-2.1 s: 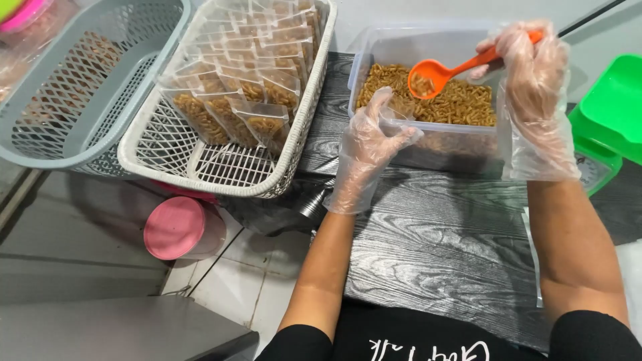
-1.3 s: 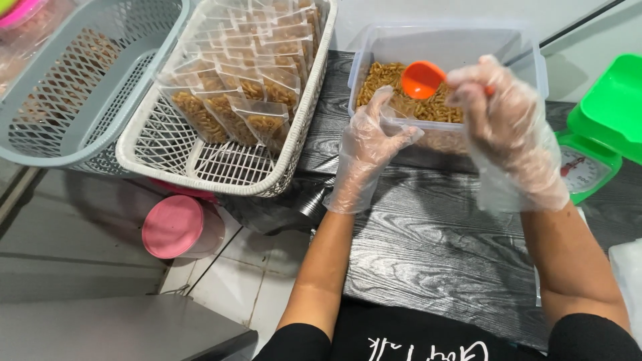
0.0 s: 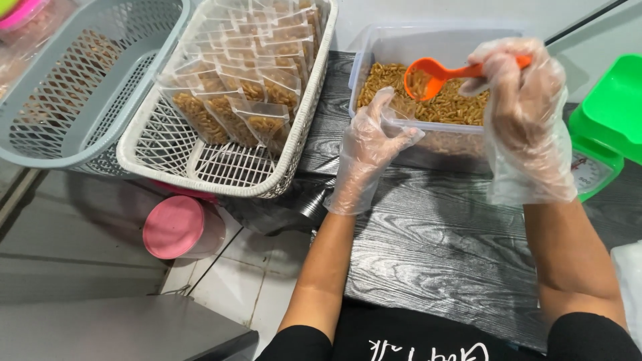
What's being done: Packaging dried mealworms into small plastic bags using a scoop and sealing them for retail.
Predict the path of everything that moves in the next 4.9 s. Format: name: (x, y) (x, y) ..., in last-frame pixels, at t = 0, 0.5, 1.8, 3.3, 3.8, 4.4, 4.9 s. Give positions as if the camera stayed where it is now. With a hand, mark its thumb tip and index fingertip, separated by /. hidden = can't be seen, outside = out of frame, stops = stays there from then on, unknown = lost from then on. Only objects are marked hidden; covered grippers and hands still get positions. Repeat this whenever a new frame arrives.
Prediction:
orange plastic scoop: (446, 74) (435, 86) (460, 76) (436, 113) (457, 80) (410, 94) (480, 103)
right hand: (501, 56)/(482, 59) (459, 92)/(446, 81) (519, 36)/(513, 46) (457, 79)/(451, 85) (513, 29)/(508, 40) (436, 88)/(404, 106) (509, 77)/(492, 78)

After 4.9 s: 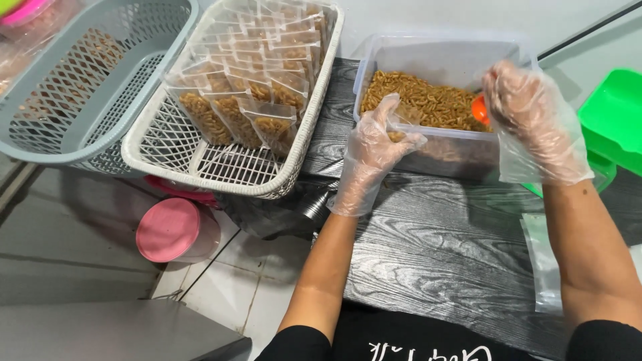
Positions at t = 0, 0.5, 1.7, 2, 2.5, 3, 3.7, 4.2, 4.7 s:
orange plastic scoop: (481, 108) (477, 105) (414, 100) (416, 93) (480, 120) (453, 115) (455, 82) (417, 90) (476, 104)
right hand: (510, 84)/(493, 84) (487, 114)/(470, 111) (439, 67)/(417, 105) (445, 72)/(401, 115) (499, 88)/(494, 89) (472, 79)/(464, 88) (517, 23)/(499, 35) (450, 62)/(425, 95) (492, 67)/(490, 69)

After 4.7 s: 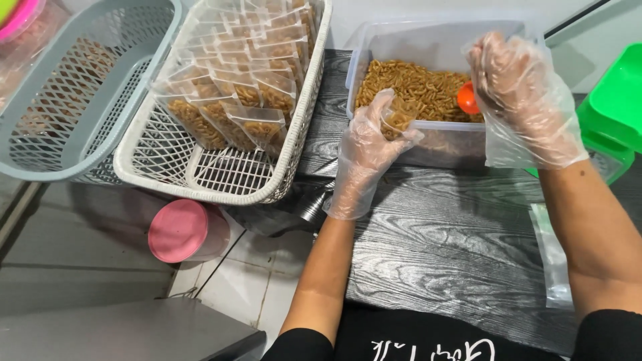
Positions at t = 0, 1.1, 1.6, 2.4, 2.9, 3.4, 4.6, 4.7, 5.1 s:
orange plastic scoop: (469, 97) (454, 90) (432, 70) (466, 83) (460, 106) (461, 109) (456, 103) stops
right hand: (484, 57)/(483, 58) (501, 34)/(489, 40) (470, 40)/(472, 60) (478, 67)/(474, 70) (472, 91)/(465, 93) (476, 90)/(466, 85) (465, 83)/(458, 90) (460, 83)/(454, 91) (482, 69)/(472, 79)

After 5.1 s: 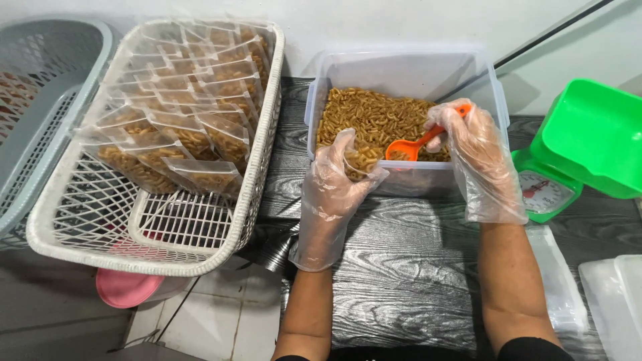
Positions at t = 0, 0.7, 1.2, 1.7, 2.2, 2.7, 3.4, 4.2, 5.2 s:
orange plastic scoop: (419, 143) (419, 114) (384, 138) (391, 131) (410, 147) (419, 157) (413, 156) stops
right hand: (442, 110)/(433, 120) (464, 92)/(457, 91) (382, 175)/(398, 134) (421, 177)/(411, 152) (417, 134)/(418, 129) (391, 154)/(405, 150) (405, 193)/(413, 196) (355, 225)/(353, 215) (417, 143)/(407, 139)

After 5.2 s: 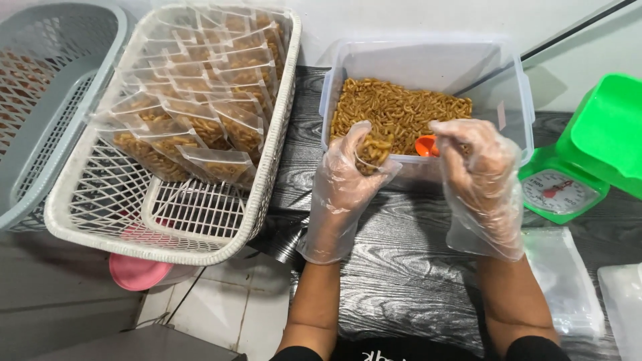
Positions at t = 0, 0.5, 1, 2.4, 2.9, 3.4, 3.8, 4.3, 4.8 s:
small clear bag of mealworms: (372, 151) (368, 160) (410, 205) (369, 208) (382, 240) (385, 221) (394, 218) (392, 211) (392, 199)
clear plastic tub of mealworms: (425, 114) (425, 114) (425, 114) (431, 134) (432, 166) (446, 178) (449, 166) stops
left hand: (394, 166)/(367, 129) (398, 170)/(374, 140) (428, 249)/(437, 165) (391, 221)/(384, 169) (403, 259)/(400, 208) (412, 238)/(400, 184) (423, 244)/(414, 191) (429, 230)/(409, 188) (429, 219)/(408, 170)
right hand: (440, 138)/(431, 133) (434, 171)/(431, 159) (429, 214)/(421, 197) (439, 198)/(445, 197) (448, 234)/(451, 224) (424, 243)/(424, 204) (421, 243)/(421, 203) (416, 228)/(424, 216) (420, 209)/(419, 202)

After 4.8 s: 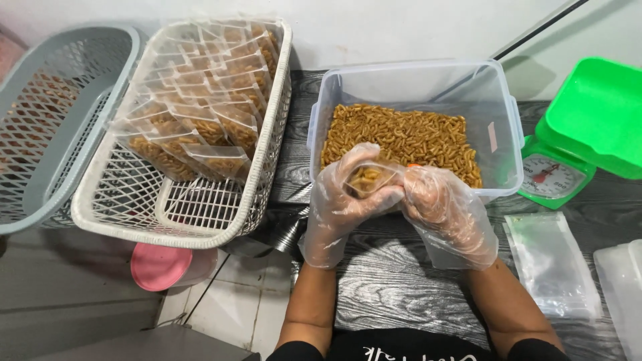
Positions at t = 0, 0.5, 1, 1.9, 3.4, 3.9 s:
small clear bag of mealworms: (371, 179) (383, 180) (388, 169) (382, 132) (389, 176) (388, 170)
clear plastic tub of mealworms: (414, 136) (414, 136) (410, 132) (407, 106) stops
left hand: (400, 193)/(377, 149) (402, 210)/(382, 146) (404, 192)/(370, 145) (408, 145)/(383, 106) (413, 191)/(401, 164) (419, 185)/(408, 160)
right hand: (402, 191)/(400, 184) (404, 182)/(399, 180) (409, 169)/(409, 173) (401, 117)/(409, 137) (402, 173)/(401, 159) (410, 162)/(406, 157)

